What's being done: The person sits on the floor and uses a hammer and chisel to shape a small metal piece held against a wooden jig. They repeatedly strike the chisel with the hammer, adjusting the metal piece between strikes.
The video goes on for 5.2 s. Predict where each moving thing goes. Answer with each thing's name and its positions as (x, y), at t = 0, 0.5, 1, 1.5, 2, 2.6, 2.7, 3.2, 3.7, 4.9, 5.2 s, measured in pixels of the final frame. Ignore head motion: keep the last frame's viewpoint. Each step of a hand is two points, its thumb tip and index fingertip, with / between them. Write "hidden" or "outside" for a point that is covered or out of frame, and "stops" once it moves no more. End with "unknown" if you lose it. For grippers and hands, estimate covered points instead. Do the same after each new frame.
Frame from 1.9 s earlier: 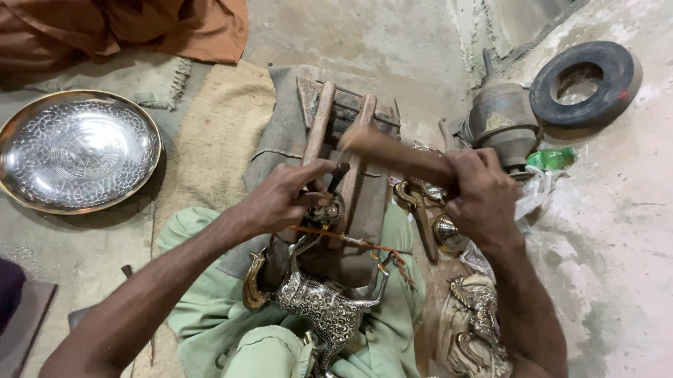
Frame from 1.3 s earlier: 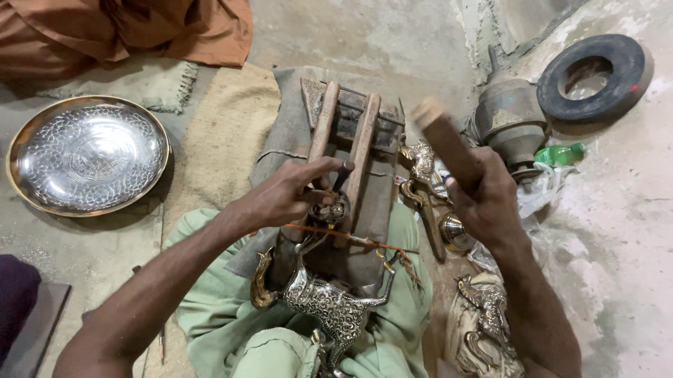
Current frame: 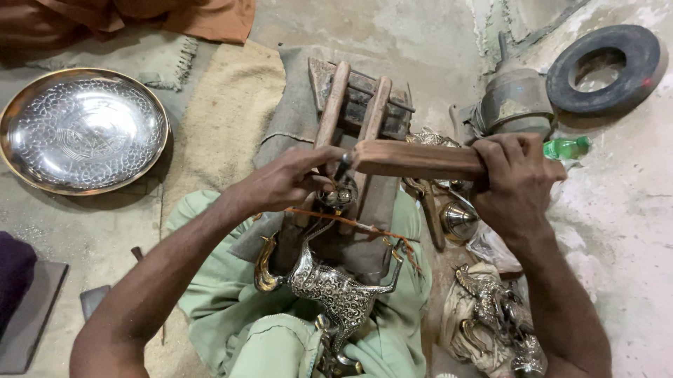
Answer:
wooden mallet stick: (454, 164) (440, 126) (445, 121) (450, 113) (448, 152) (430, 143) (440, 151) (448, 107) (425, 116) (416, 121) (420, 116)
small dark metal chisel: (340, 171) (327, 161) (328, 163) (329, 165) (330, 170) (332, 166) (330, 169) (326, 162) (314, 163) (311, 172) (309, 173)
left hand: (340, 186)/(356, 153) (331, 182)/(339, 136) (333, 182)/(343, 139) (331, 183)/(342, 147) (329, 183)/(346, 144) (330, 185)/(338, 162) (328, 183)/(342, 155) (329, 176)/(344, 138) (329, 176)/(328, 138) (324, 176)/(319, 134) (321, 178)/(322, 143)
right hand: (480, 166)/(482, 145) (471, 132)/(462, 105) (472, 131)/(469, 107) (469, 142)/(464, 121) (468, 156)/(466, 132) (466, 163)/(460, 132) (456, 166)/(459, 130) (466, 137)/(466, 98) (468, 128)/(452, 95) (438, 118)/(426, 96) (437, 123)/(421, 98)

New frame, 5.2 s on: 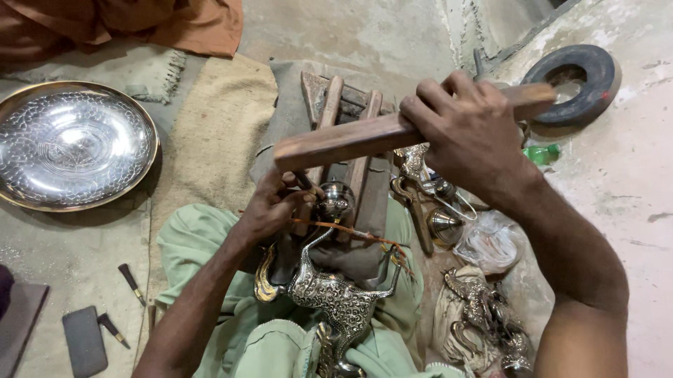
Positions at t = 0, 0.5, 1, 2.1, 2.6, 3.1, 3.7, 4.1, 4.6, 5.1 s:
wooden mallet stick: (410, 127) (385, 130) (407, 141) (402, 238) (395, 228) (402, 227) (395, 222) (400, 223) (418, 212) (400, 216)
small dark metal chisel: (305, 183) (305, 179) (307, 181) (362, 184) (357, 192) (354, 190) stops
left hand: (317, 187)/(317, 153) (317, 187)/(319, 152) (315, 183)/(320, 148) (339, 206)/(363, 180) (333, 208)/(358, 182) (334, 207)/(359, 179) (330, 203)/(354, 175) (334, 203)/(359, 175) stops
right hand: (427, 133)/(411, 110) (428, 138)/(411, 114) (432, 140)/(419, 118) (384, 272)/(403, 246) (385, 258)/(403, 232) (401, 254)/(417, 227) (398, 246)/(413, 218) (402, 248)/(417, 221) (403, 246)/(418, 218) (409, 242)/(423, 209)

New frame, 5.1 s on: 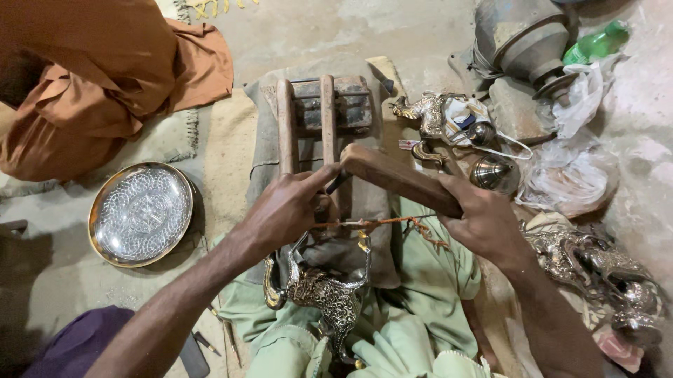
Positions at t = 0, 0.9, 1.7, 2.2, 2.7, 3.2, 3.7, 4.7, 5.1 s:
wooden mallet stick: (415, 187) (433, 166) (430, 151) (422, 154) (415, 142) (397, 143) (409, 138) (351, 142) (324, 142)
small dark metal chisel: (335, 183) (333, 184) (327, 188) (321, 191) (323, 184) (317, 188) (309, 190) (295, 195) (292, 197)
left hand: (326, 198)/(342, 164) (319, 201)/(335, 164) (318, 207)/(331, 171) (319, 203)/(324, 171) (318, 203)/(322, 168) (316, 199)/(312, 174) (314, 196)/(313, 168) (308, 196)/(298, 168) (303, 197)/(289, 166)
right hand: (434, 211)/(439, 171) (440, 191)/(442, 157) (437, 163)/(436, 134) (440, 152)/(430, 128) (429, 140)/(428, 120) (437, 139)/(415, 120) (421, 137)/(401, 117) (371, 137)/(359, 113) (360, 136)/(338, 114)

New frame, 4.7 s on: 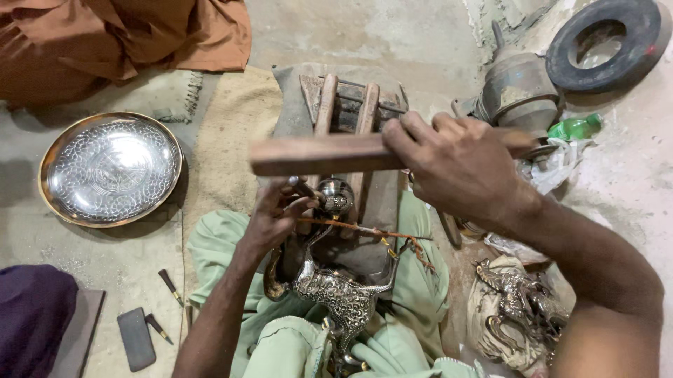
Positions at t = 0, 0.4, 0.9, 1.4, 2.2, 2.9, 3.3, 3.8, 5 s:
wooden mallet stick: (384, 152) (360, 145) (400, 143) (383, 143) (338, 162) (397, 255) (397, 245) (394, 231) (435, 197)
small dark metal chisel: (306, 190) (303, 191) (299, 194) (294, 196) (299, 200) (226, 239) (228, 239) (235, 232) (363, 182)
engraved metal camel figurine: (336, 293) (336, 293) (336, 293) (336, 293) (336, 293) (336, 293) (336, 287) (327, 277) (325, 270)
left hand: (318, 194)/(316, 163) (313, 193)/(307, 160) (307, 191)/(295, 158) (305, 188)/(296, 168) (297, 195)/(294, 181) (244, 241)/(221, 221) (242, 236)/(223, 218) (248, 230)/(240, 215) (345, 197)/(368, 170)
right hand: (404, 152)/(400, 127) (396, 149)/(382, 123) (382, 143)/(376, 120) (364, 149)/(353, 125) (352, 156)/(333, 132) (395, 308)/(388, 263) (379, 292)/(382, 237) (362, 284)/(366, 251) (423, 229)/(442, 192)

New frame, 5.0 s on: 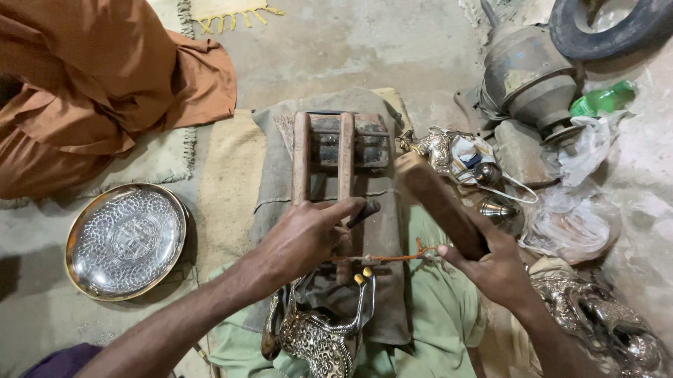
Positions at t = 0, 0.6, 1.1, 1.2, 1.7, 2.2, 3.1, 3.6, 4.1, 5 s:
wooden mallet stick: (447, 213) (436, 224) (462, 205) (449, 216) (446, 210) (451, 194) (442, 189) (441, 185) (441, 190) (449, 139)
small dark metal chisel: (360, 216) (355, 217) (356, 216) (354, 218) (351, 221) (352, 216) (342, 219) (340, 221) (339, 227) (334, 213)
left hand: (344, 235)/(362, 202) (338, 239)/(357, 199) (337, 237)/(360, 202) (338, 238)/(359, 200) (332, 240)/(358, 202) (332, 240)/(356, 200) (329, 235)/(344, 202) (327, 237)/(344, 202) (336, 239)/(348, 210) (323, 234)/(338, 200)
right hand: (438, 250)/(455, 206) (451, 253)/(459, 208) (456, 248)/(462, 201) (460, 246)/(465, 198) (467, 234)/(465, 191) (466, 219)/(466, 176) (470, 193)/(472, 165) (469, 192)/(462, 159) (471, 191)/(466, 161) (465, 176)/(462, 144)

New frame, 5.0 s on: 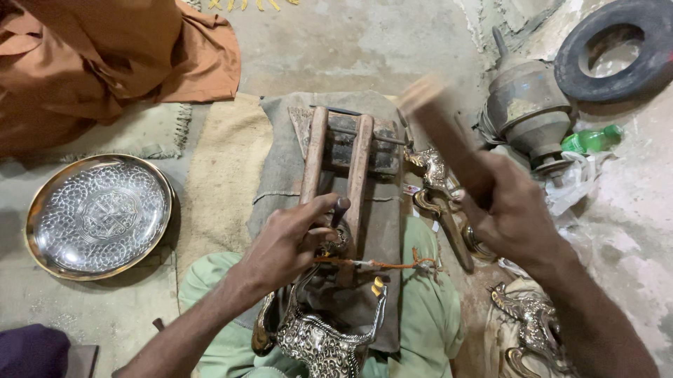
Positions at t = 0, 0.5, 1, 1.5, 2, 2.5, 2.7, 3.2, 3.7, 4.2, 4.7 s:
wooden mallet stick: (459, 155) (453, 153) (448, 145) (439, 136) (421, 133) (417, 139) (412, 126) (389, 129) (358, 124) (333, 131) (335, 143)
small dark metal chisel: (338, 213) (334, 212) (330, 214) (327, 216) (326, 216) (318, 218) (316, 221) (309, 222) (304, 223) (299, 222) (295, 222)
left hand: (322, 234)/(344, 201) (317, 234)/(333, 195) (315, 233)/(331, 197) (319, 232)/(327, 194) (316, 235)/(326, 199) (316, 236)/(310, 197) (319, 236)/(314, 206) (314, 236)/(307, 211) (316, 235)/(304, 216) (318, 231)/(299, 211) (313, 230)/(296, 208)
right hand: (469, 193)/(471, 162) (468, 183)/(464, 158) (473, 179)/(461, 149) (473, 170)/(459, 136) (469, 160)/(451, 132) (466, 158)/(444, 132) (475, 147)/(445, 113) (450, 139)/(429, 122) (435, 129)/(405, 114) (406, 129)/(373, 121) (391, 142)/(361, 130)

